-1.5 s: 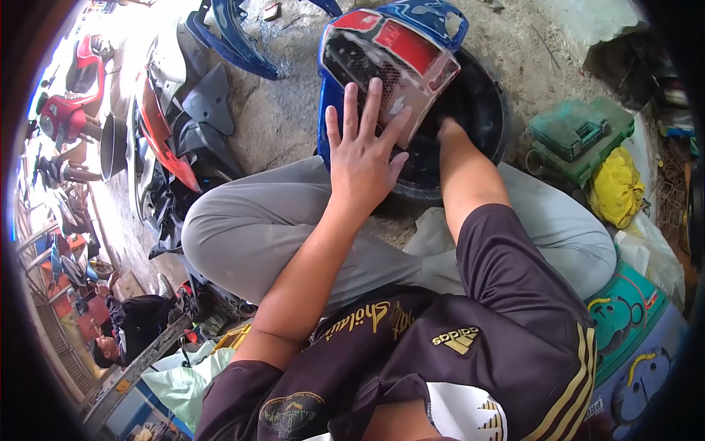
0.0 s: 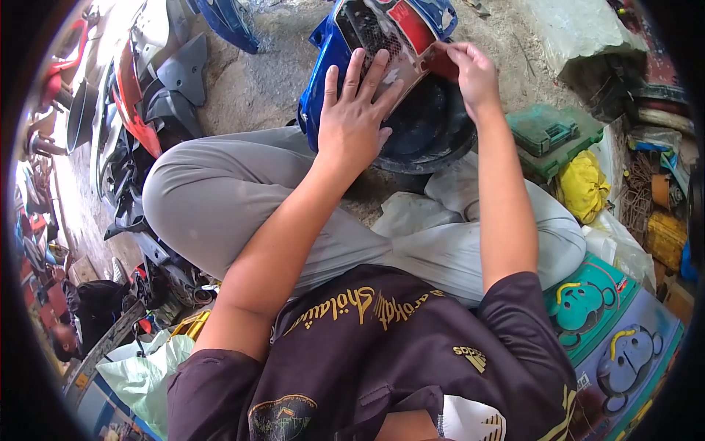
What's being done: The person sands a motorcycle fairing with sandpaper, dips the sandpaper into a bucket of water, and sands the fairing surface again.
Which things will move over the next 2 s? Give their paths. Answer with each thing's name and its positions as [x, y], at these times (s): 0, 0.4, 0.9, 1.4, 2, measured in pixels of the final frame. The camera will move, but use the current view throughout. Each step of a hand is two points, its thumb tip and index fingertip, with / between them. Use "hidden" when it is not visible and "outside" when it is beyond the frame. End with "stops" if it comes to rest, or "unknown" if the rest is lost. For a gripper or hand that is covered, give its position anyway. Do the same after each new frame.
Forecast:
blue and red motorcycle fairing: hidden [383, 43] [387, 49] [432, 83] [449, 100]
reddish-brown sandpaper piece: [443, 63] [440, 101] [429, 108] [463, 166] [457, 185]
right hand: [449, 49]/[439, 46] [443, 61]/[427, 76] [436, 72]/[422, 76] [471, 117]/[450, 115] [464, 141]/[444, 136]

